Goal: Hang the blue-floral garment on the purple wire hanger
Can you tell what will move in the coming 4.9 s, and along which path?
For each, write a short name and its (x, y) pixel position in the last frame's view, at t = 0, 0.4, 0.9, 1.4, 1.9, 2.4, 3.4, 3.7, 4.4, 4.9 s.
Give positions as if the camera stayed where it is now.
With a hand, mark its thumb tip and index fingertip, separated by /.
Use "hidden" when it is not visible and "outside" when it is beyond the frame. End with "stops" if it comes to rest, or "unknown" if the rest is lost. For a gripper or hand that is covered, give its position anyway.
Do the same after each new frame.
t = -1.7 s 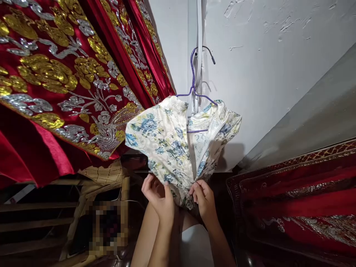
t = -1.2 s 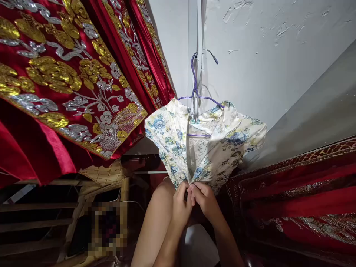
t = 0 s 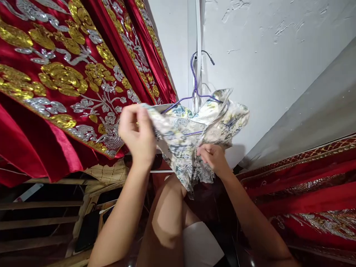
blue-floral white garment: (192, 137) (202, 144) (220, 169) (212, 191) (188, 160) (187, 157) (204, 155) (210, 158) (204, 150) (163, 212)
purple wire hanger: (196, 104) (196, 104) (196, 104) (196, 104) (196, 104) (201, 110) (194, 106) (188, 99) (194, 102) (127, 142)
left hand: (142, 110)/(148, 115) (167, 148)/(168, 149) (208, 176)/(212, 181) (188, 198)/(175, 202) (147, 151)/(149, 158) (160, 116)/(164, 113) (154, 109)/(154, 102) (144, 104)/(148, 104) (162, 115)/(161, 124) (134, 105)/(149, 127)
right hand: (198, 148)/(201, 159) (203, 172)/(205, 186) (219, 162)/(196, 173) (211, 170)/(215, 169) (219, 132)/(209, 130) (222, 144)/(217, 143) (242, 133)/(241, 127) (236, 121)/(221, 137) (270, 119)/(241, 113) (201, 209)/(178, 184)

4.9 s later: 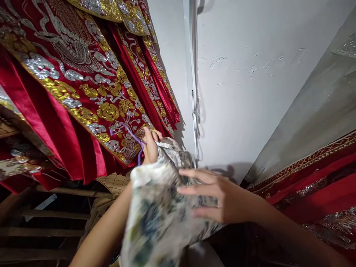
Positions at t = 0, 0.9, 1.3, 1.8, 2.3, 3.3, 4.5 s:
blue-floral white garment: (167, 208) (184, 156) (186, 159) (184, 161) (195, 155) (199, 151) (198, 177)
purple wire hanger: (142, 152) (192, 119) (196, 122) stops
left hand: (147, 125)/(157, 141) (183, 178)/(177, 170) (188, 195)/(187, 189) (192, 197)/(190, 191) (194, 192)/(194, 188) (190, 149)/(193, 144) (178, 163)/(179, 167)
right hand: (196, 203)/(178, 183) (218, 145)/(221, 120) (196, 193)/(194, 200) (199, 188)/(199, 192) (209, 189)/(207, 193) (207, 134)/(205, 138) (211, 184)/(213, 195)

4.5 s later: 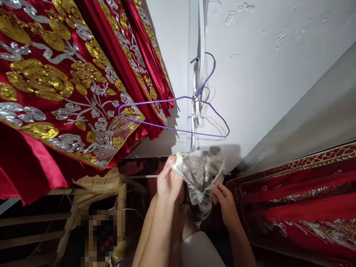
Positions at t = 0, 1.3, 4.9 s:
blue-floral white garment: (199, 177) (197, 169) (179, 164)
left hand: (175, 161)/(177, 167) (157, 161)/(155, 167) unknown
right hand: (214, 184)/(214, 194) (214, 132)/(208, 128) (195, 207)/(184, 203)

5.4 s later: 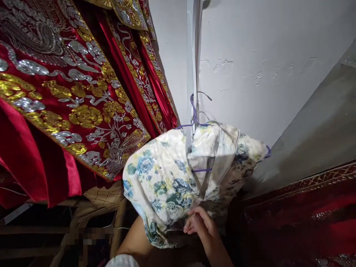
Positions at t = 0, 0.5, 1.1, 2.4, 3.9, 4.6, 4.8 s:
blue-floral white garment: (186, 178) (180, 177) (177, 173) (188, 171) (198, 165) (204, 221) (203, 225)
right hand: (194, 212)/(186, 217) (194, 201)/(195, 217) (190, 195)/(196, 205) (190, 152)/(190, 162) (199, 197)/(202, 212) unknown

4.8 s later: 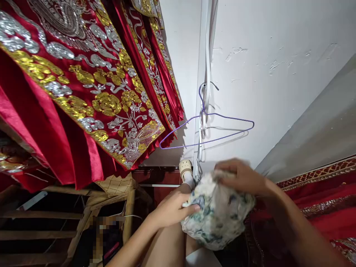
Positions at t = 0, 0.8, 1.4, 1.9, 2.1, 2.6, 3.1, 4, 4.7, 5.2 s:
blue-floral white garment: (216, 209) (201, 171) (220, 167) (218, 170) (223, 162) (173, 223) (207, 161) (195, 160) (206, 161) (220, 161)
purple wire hanger: (205, 123) (216, 129) (205, 122) (205, 119) (199, 110) (158, 177) (230, 116) (219, 117) stops
left hand: (196, 204)/(188, 211) (174, 156)/(176, 155) (171, 129)/(170, 125) (173, 130)/(172, 130) (168, 122)/(170, 128) (169, 129)/(173, 157) (170, 156)/(182, 155) (186, 188)/(181, 182) (211, 195)/(214, 200) (216, 135)/(214, 141)
right hand: (215, 178)/(214, 181) (227, 157)/(221, 158) (255, 142)/(264, 151) unknown

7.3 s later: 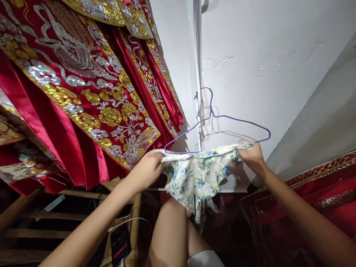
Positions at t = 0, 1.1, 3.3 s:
blue-floral white garment: (199, 174) (221, 175) (187, 208)
right hand: (236, 149)/(240, 153) (314, 114)/(268, 124) (200, 236)/(182, 193)

